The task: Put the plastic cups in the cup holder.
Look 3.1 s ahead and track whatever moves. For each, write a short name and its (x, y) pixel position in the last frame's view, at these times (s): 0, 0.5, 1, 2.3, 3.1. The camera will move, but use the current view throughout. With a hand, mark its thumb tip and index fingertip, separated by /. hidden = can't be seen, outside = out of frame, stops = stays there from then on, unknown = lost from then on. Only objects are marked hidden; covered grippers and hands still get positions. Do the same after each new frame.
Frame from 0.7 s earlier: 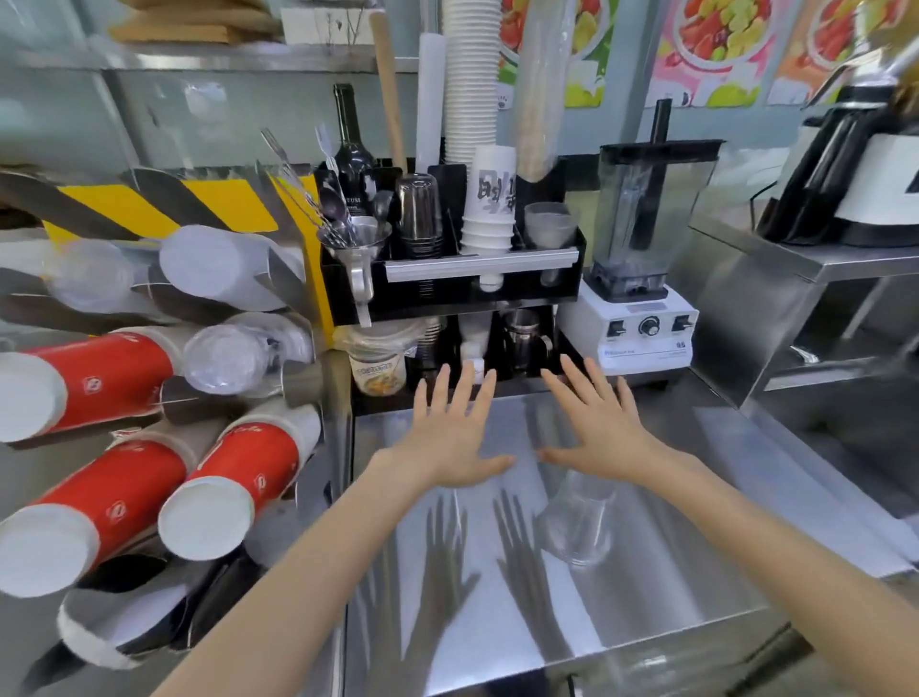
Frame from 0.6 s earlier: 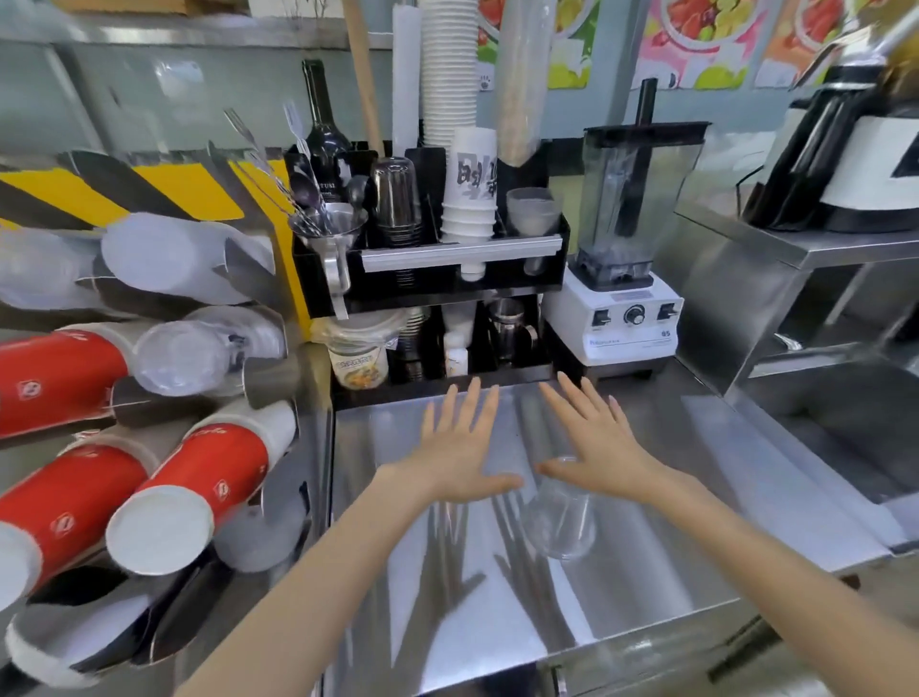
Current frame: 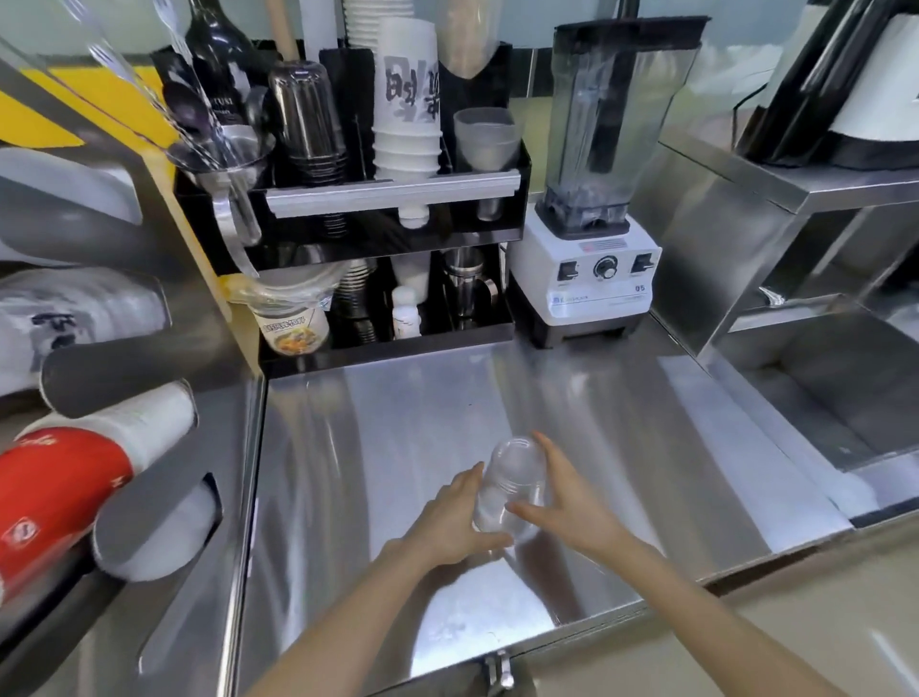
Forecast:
clear plastic cup: (511, 486) (501, 473) (371, 477) outside outside
left hand: (522, 542)/(492, 463) (499, 510)/(481, 451) (379, 481)/(372, 410) outside outside
right hand: (507, 507)/(529, 436) (491, 492)/(504, 431) (381, 492)/(382, 413) outside outside

